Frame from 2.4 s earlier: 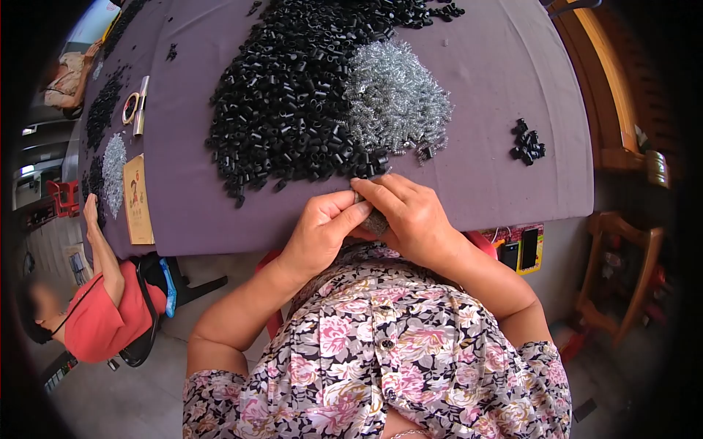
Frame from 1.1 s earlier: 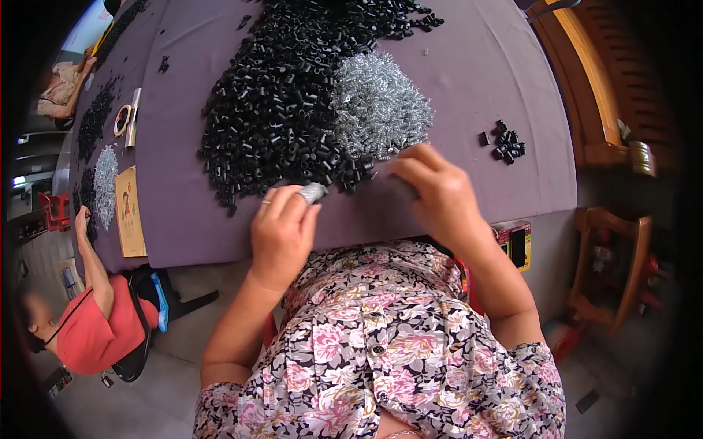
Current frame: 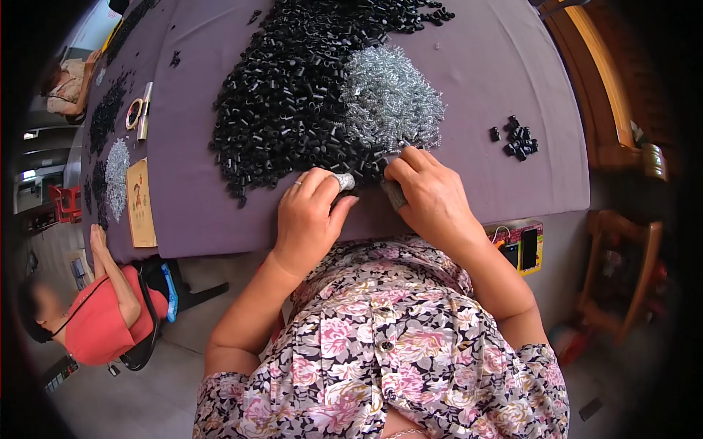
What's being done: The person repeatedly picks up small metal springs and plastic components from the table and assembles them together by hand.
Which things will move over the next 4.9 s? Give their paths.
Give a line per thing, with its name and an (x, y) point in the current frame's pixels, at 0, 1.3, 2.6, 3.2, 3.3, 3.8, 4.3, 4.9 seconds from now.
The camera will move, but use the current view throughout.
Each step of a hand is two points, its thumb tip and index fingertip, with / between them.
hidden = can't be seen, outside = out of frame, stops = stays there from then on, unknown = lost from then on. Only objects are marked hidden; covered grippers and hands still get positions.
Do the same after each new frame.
left hand: (346, 196)/(340, 186) (350, 208)/(357, 189) (354, 207)/(360, 193) (365, 217)/(369, 211) (365, 217)/(369, 211) (352, 215)/(354, 204) (346, 218)/(350, 209) (347, 219)/(350, 209)
right hand: (401, 191)/(394, 176) (397, 203)/(391, 185) (380, 211)/(378, 195) (376, 239)/(371, 222) (376, 244)/(370, 225) (391, 196)/(369, 166) (387, 201)/(371, 183) (409, 185)/(399, 168)

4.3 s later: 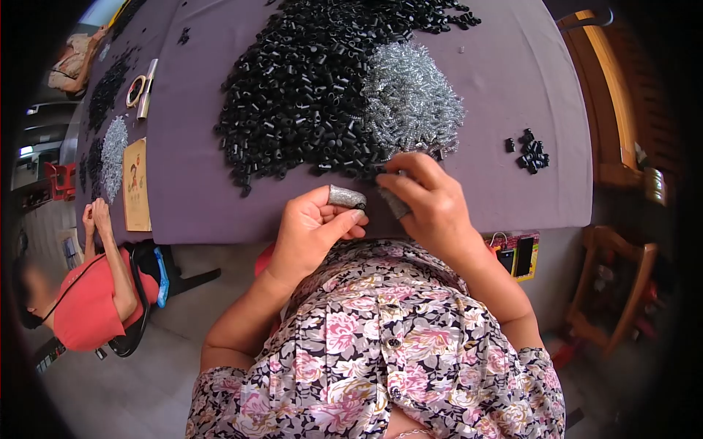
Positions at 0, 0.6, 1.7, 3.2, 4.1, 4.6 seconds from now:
small black plastic clip: (361, 207) (361, 209) (368, 201) (370, 194) hidden hidden
left hand: (356, 212)/(360, 203) (357, 213)/(360, 203) (369, 205)/(373, 193) (361, 201)/(370, 190) (377, 209)/(389, 213) (378, 207)/(393, 208)
right hand: (399, 198)/(386, 178) (422, 183)/(415, 166) (389, 210)/(381, 188) (400, 220)/(380, 184) (377, 220)/(372, 190) (377, 220)/(374, 186)

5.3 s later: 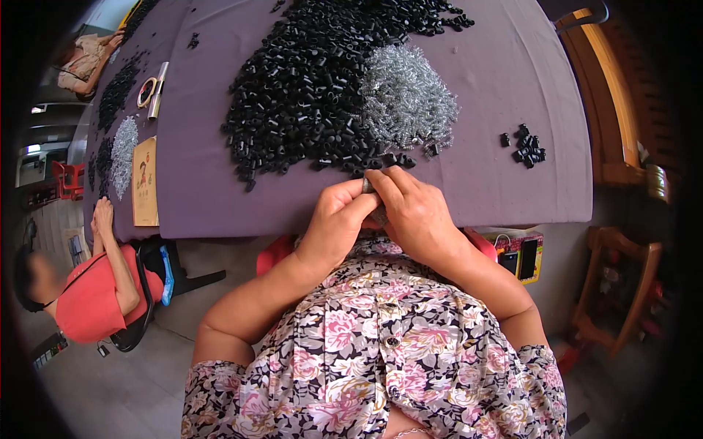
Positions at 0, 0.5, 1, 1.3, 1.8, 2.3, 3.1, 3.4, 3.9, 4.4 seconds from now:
pile of black plastic parts: (303, 94) (303, 94) (303, 94) (303, 94) (303, 94) (303, 94) (312, 73) (316, 58) (317, 69) (325, 87)
pile of small metal springs: (409, 99) (409, 99) (409, 99) (409, 99) (409, 99) (405, 93) (423, 121) (430, 115) (425, 116) (415, 103)
left hand: (374, 194)/(391, 198) (377, 199)/(391, 212) (370, 188)/(391, 202) (390, 207)/(400, 197) (384, 172)/(395, 165) (386, 187)/(399, 177) (229, 113)/(212, 94) (263, 99)/(240, 75) (241, 88)/(238, 76) (240, 151)/(235, 132)
right hand: (379, 209)/(372, 175) (382, 218)/(375, 187) (398, 199)/(390, 173) (495, 142)/(496, 119) (451, 164)/(441, 133) (419, 109)/(397, 77) (456, 152)/(434, 110) (475, 136)/(456, 89) (467, 129)/(451, 89) (447, 203)/(438, 180)

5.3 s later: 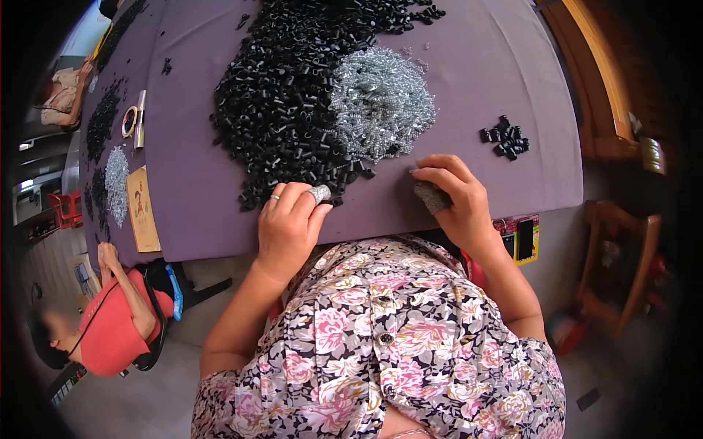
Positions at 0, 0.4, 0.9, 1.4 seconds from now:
left hand: (323, 206)/(316, 200) (322, 210)/(314, 203) (321, 208)/(311, 204) (332, 205)/(343, 193)

